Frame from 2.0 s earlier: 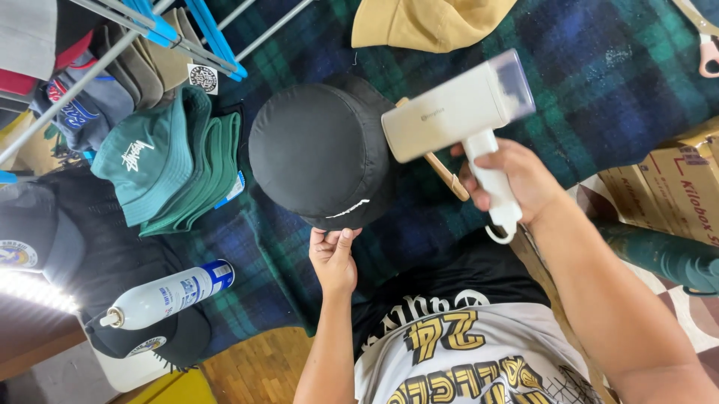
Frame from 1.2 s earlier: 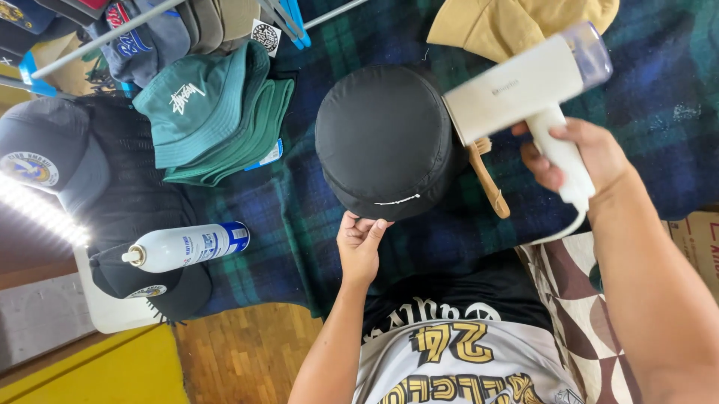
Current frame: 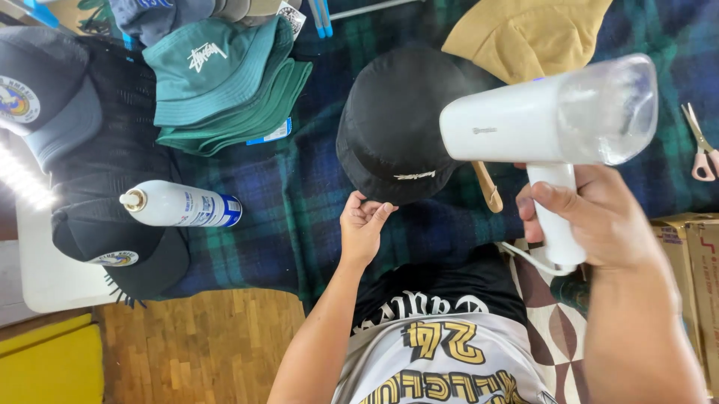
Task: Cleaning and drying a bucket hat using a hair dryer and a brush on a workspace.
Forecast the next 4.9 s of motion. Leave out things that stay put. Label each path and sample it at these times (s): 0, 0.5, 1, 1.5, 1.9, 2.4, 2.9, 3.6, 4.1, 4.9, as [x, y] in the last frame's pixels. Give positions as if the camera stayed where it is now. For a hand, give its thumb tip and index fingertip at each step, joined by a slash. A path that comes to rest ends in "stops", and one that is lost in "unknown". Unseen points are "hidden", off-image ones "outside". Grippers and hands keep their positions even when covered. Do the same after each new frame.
black bucket hat: [402, 126] [402, 135] [401, 134] [399, 160] [406, 131] [405, 129] [399, 127] [381, 146] stops
white handheld steamer (dryer): [545, 123] [445, 57] [377, 57] [320, 101] [434, 28] [546, 117] [530, 101] [492, 28] [473, 12] [527, 74]
right hand: [533, 185]/[526, 180] [462, 97]/[479, 112] [391, 68]/[427, 104] [350, 152]/[387, 143] [452, 34]/[466, 58] [558, 172]/[523, 163] [560, 119]/[513, 127] [529, 29]/[493, 64] [512, 9]/[482, 47] [567, 86]/[524, 111]

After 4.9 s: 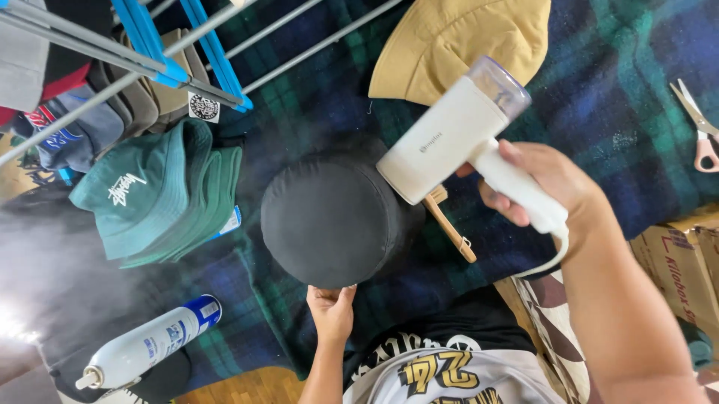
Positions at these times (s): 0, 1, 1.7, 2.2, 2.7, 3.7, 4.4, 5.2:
black bucket hat: [337, 215] [341, 201] [342, 204] [342, 202] [341, 206] [339, 205] [340, 201] [346, 190]
white handheld steamer (dryer): [455, 135] [471, 231] [463, 264] [460, 266] [458, 286] [383, 316] [358, 335] [438, 312]
left hand: [352, 282]/[337, 281] [331, 276]/[330, 270] [329, 277]/[329, 276] [330, 277]/[330, 275] [329, 280]/[330, 278] [288, 292]/[309, 273] [272, 297]/[304, 265] [341, 274]/[333, 259]
right hand: [501, 146]/[463, 173] [482, 266]/[456, 251] [449, 294]/[446, 281] [444, 297]/[444, 284] [436, 316]/[438, 300] [412, 312]/[414, 304] [395, 324]/[395, 319] [435, 307]/[434, 312]

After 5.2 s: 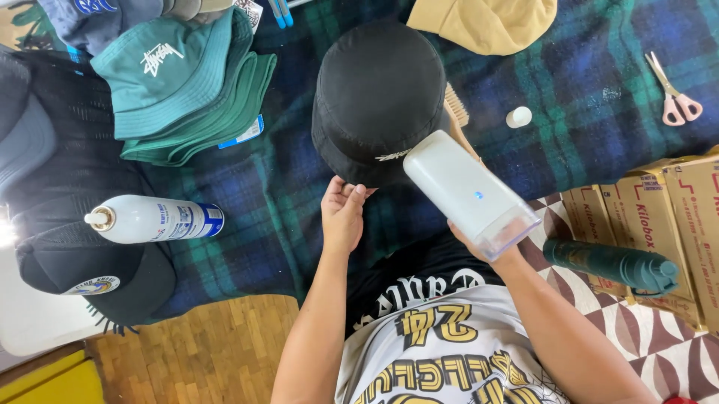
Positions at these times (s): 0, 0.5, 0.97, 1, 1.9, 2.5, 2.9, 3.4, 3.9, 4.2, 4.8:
black bucket hat: [379, 104] [377, 109] [376, 109] [375, 110] [360, 118] [365, 114] [361, 116] [363, 118] [367, 118] [375, 113] [378, 110]
white handheld steamer (dryer): [469, 193] [492, 165] [492, 156] [493, 156] [505, 119] [526, 124] [589, 60] [574, 68] [585, 66] stops
wooden brush: [457, 116] [457, 116] [457, 116] [457, 116] [457, 116] [457, 116] [457, 116] [457, 116] [457, 116] [488, 88] [452, 124]
left hand: [360, 191]/[353, 176] [363, 187]/[356, 184] [364, 185]/[357, 184] [363, 185]/[357, 183] [358, 190]/[352, 185] [363, 184]/[357, 177] [350, 191]/[345, 186] [355, 190]/[348, 186] [358, 192]/[349, 187] [372, 192]/[356, 184] [375, 191]/[357, 184]
right hand: [458, 206]/[455, 213] [465, 212]/[465, 200] [471, 200]/[469, 188] [471, 201]/[469, 189] [488, 166]/[484, 158] [511, 173]/[501, 167] [578, 110]/[554, 103] [586, 74]/[559, 100] [494, 139]/[500, 132] [485, 129]/[501, 99] [457, 157]/[458, 125]

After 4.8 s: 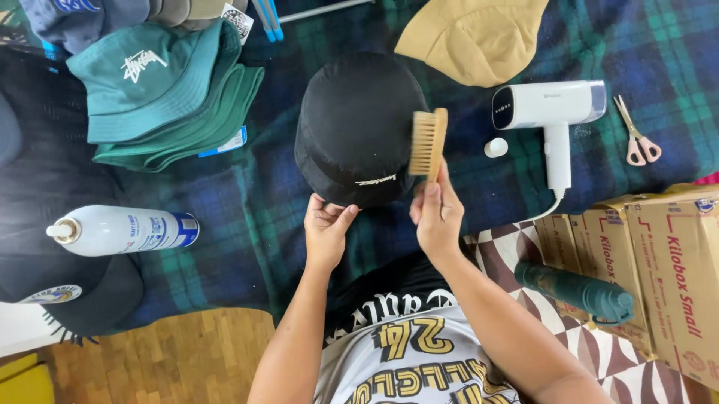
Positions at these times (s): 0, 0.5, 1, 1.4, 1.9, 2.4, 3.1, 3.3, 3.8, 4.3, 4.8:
black bucket hat: [362, 129] [362, 127] [366, 126] [370, 121] [365, 130] [364, 141] [365, 143] [364, 146] [375, 135] [378, 132] [372, 124]
wooden brush: [431, 151] [329, 205] [338, 223] [355, 210] [447, 144] [416, 54] [346, 10] [345, 39] [298, 45] [251, 36] [260, 174]
left hand: [355, 207]/[337, 200] [355, 208]/[334, 197] [296, 205]/[320, 193] [319, 201]/[327, 195] [385, 207]/[376, 196] [353, 203]/[365, 191] [300, 163]/[289, 149] [297, 167]/[287, 153] [302, 164]/[296, 153] [302, 165]/[295, 152] [296, 165]/[278, 144]
right hand: [435, 182]/[438, 151] [365, 229]/[362, 195] [379, 233]/[373, 213] [399, 217]/[388, 196] [458, 176]/[461, 145] [433, 75]/[421, 67] [373, 15]/[351, 23] [362, 44]/[355, 59] [326, 35]/[319, 46] [308, 26]/[295, 38] [332, 210]/[309, 192]

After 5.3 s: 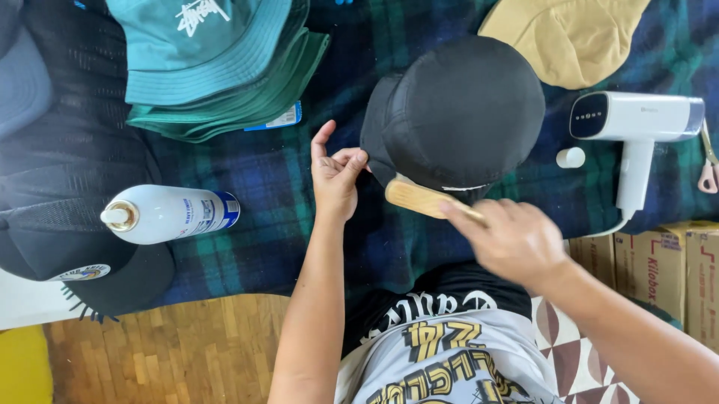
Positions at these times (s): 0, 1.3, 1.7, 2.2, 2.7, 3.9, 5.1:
black bucket hat: [454, 116] [418, 133] [407, 142] [416, 130] [417, 124] [423, 118] [427, 127]
wooden brush: [427, 201] [678, 37] outside outside [692, 155] [672, 135] [684, 90]
left hand: [364, 154]/[332, 124] [362, 160]/[366, 144] [357, 161]/[367, 150] [351, 160]/[357, 153] [352, 157]/[355, 152] [347, 161]/[355, 161] [351, 159]/[366, 155]
right hand: [482, 223]/[447, 204] [531, 94]/[517, 73] [543, 104]/[517, 74] [590, 99]/[583, 71] [543, 181]/[550, 154] [559, 146]/[561, 117] [562, 142]/[574, 106]

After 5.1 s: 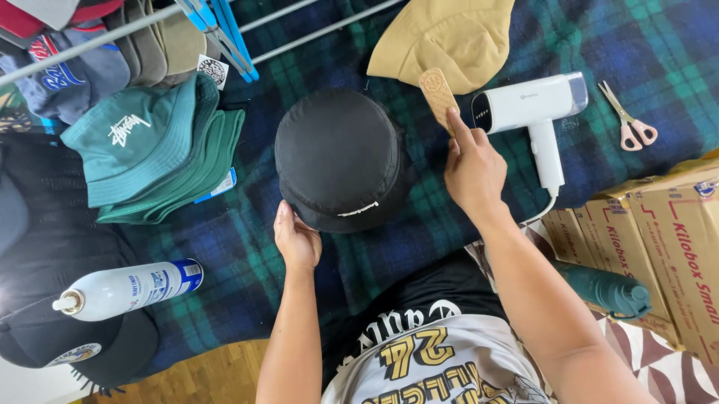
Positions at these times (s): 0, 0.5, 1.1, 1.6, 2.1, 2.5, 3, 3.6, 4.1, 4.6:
wooden brush: [442, 101] [439, 138] stops
left hand: [283, 205]/[294, 198] [285, 210]/[302, 199] [295, 205]/[299, 199] [281, 160]/[286, 161] [268, 167]/[288, 168] [310, 210]/[310, 204] [294, 204]/[293, 193] [284, 178]/[267, 156] [304, 213]/[300, 200] [316, 219]/[316, 201]
right hand: [455, 145]/[450, 113] [416, 171]/[421, 149] [409, 152]/[413, 139] [378, 108]/[378, 88] [384, 108]/[389, 99] [405, 152]/[401, 154] [407, 147]/[417, 141] [404, 134]/[387, 114] [406, 132]/[407, 131] [406, 143]/[408, 137]

